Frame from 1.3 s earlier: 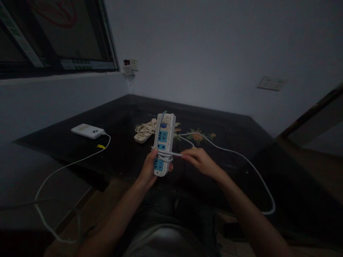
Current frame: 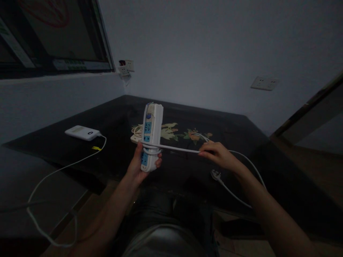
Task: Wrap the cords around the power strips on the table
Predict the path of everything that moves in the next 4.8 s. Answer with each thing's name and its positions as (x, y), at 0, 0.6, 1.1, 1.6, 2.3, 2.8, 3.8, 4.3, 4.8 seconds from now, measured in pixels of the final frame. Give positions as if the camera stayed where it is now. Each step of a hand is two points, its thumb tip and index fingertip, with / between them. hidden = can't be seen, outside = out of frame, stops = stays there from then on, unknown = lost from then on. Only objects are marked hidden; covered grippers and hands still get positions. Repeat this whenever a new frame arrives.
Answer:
white power strip with blue sockets and cord: (152, 138) (186, 169) (191, 176) (175, 155) (169, 138) (170, 146) (164, 145) (160, 143) (160, 145)
left hand: (141, 138)/(158, 144) (170, 184)/(177, 176) (183, 190)/(183, 172) (175, 167)/(173, 153) (167, 153)/(163, 145) (167, 156)/(166, 150) (154, 145)/(166, 150) (157, 148)/(163, 148) (150, 142)/(166, 152)
right hand: (198, 154)/(200, 158) (181, 145)/(190, 146) (177, 150)/(189, 146) (174, 159)/(184, 159) (173, 158)/(172, 159) (173, 159)/(172, 161) (177, 159)/(179, 164) (182, 154)/(178, 151) (183, 155)/(177, 152)

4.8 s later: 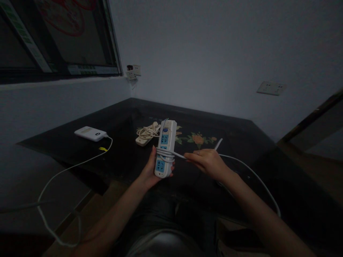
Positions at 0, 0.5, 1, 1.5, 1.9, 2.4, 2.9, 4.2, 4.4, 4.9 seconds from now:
white power strip with blue sockets and cord: (166, 148) (159, 145) (157, 143) (200, 181) (202, 186) (188, 165) (183, 148) (182, 149) (181, 150) (181, 155)
left hand: (156, 145)/(172, 155) (148, 142)/(163, 149) (144, 141)/(163, 149) (176, 180)/(189, 184) (193, 198)/(187, 175) (187, 176)/(179, 159) (182, 160)/(179, 148) (183, 160)/(179, 152) (182, 159)/(178, 153) (175, 158)/(181, 160)
right hand: (189, 160)/(183, 156) (194, 163)/(198, 165) (202, 150)/(202, 154) unknown

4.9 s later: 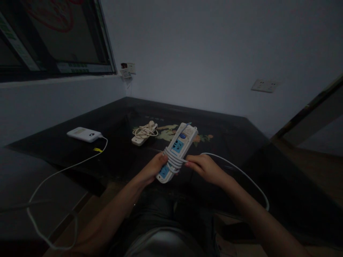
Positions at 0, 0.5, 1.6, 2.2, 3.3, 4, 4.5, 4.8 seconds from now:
white power strip with blue sockets and cord: (176, 153) (175, 155) (175, 157) (175, 159) (193, 182) (181, 150) (177, 153) (176, 139)
right hand: (184, 164)/(186, 170) (181, 168)/(182, 168) (182, 171)/(184, 171) (181, 172)/(186, 174) (194, 140)/(201, 143) (170, 133)/(178, 135) (164, 141)/(173, 143) (170, 153)/(175, 155)

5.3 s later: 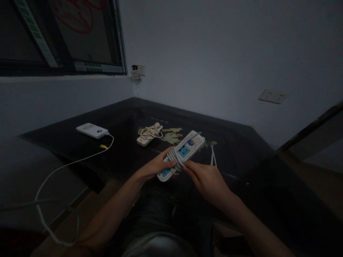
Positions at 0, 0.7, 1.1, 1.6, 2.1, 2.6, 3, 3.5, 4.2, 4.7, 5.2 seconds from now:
white power strip with blue sockets and cord: (181, 156) (183, 159) (183, 159) (184, 159) (176, 154) (199, 190) (200, 175) (188, 162) (186, 162) (182, 152) (182, 153)
left hand: (177, 162)/(179, 151) (183, 168)/(179, 156) (182, 162)/(180, 156) (178, 162)/(182, 157) (159, 153)/(178, 168) (186, 198)/(196, 180) (197, 190)/(191, 165) (186, 171)/(183, 156) (186, 171)/(183, 155) (182, 161)/(178, 148) (182, 162)/(178, 147)
right hand: (186, 169)/(181, 169) (193, 171)/(187, 169) (190, 174)/(189, 174) (196, 173)/(200, 182) (205, 160)/(210, 166) (194, 160)/(203, 158) (192, 151)/(199, 151) (180, 149)/(184, 153) (181, 151)/(183, 153) (188, 154)/(186, 156) (186, 167)/(182, 167)

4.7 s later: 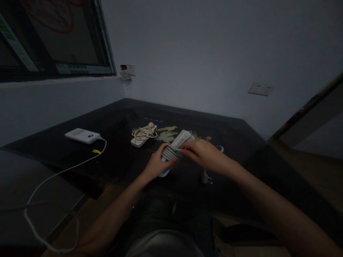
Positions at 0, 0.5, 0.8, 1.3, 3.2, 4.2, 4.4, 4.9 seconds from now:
white power strip with blue sockets and cord: (176, 150) (175, 151) (176, 154) (176, 157) (205, 184) (185, 145) (183, 142) (177, 145)
left hand: (177, 159)/(172, 147) (176, 159)/(172, 145) (176, 160)/(172, 147) (176, 160)/(173, 152) (165, 213)/(197, 168) (181, 160)/(182, 139) (178, 157)/(179, 136) (176, 152)/(172, 136)
right hand: (181, 151)/(180, 153) (179, 164)/(176, 164) (186, 161)/(181, 162) (186, 161)/(186, 164) unknown

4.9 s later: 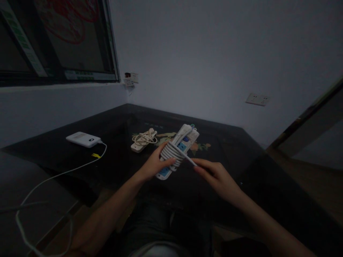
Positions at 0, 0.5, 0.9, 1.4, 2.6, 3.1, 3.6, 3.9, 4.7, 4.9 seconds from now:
white power strip with blue sockets and cord: (177, 151) (178, 156) (178, 158) (178, 157) (179, 162) (179, 166) (188, 184) (189, 192) (185, 176) (182, 168)
left hand: (176, 159)/(173, 142) (174, 162)/(173, 146) (176, 161)/(172, 145) (176, 159)/(171, 145) (178, 164)/(173, 150) (172, 165)/(180, 154) (177, 190)/(188, 173) (183, 205)/(191, 178) (184, 187)/(186, 172) (185, 180)/(184, 159)
right hand: (193, 168)/(184, 162) (197, 167)/(194, 171) (198, 167)/(192, 166) (198, 165)/(189, 160) (198, 171)/(192, 169) (208, 184)/(204, 188) (196, 171)/(191, 169) (194, 161)/(189, 160) (185, 179)/(178, 162) (190, 180)/(181, 171)

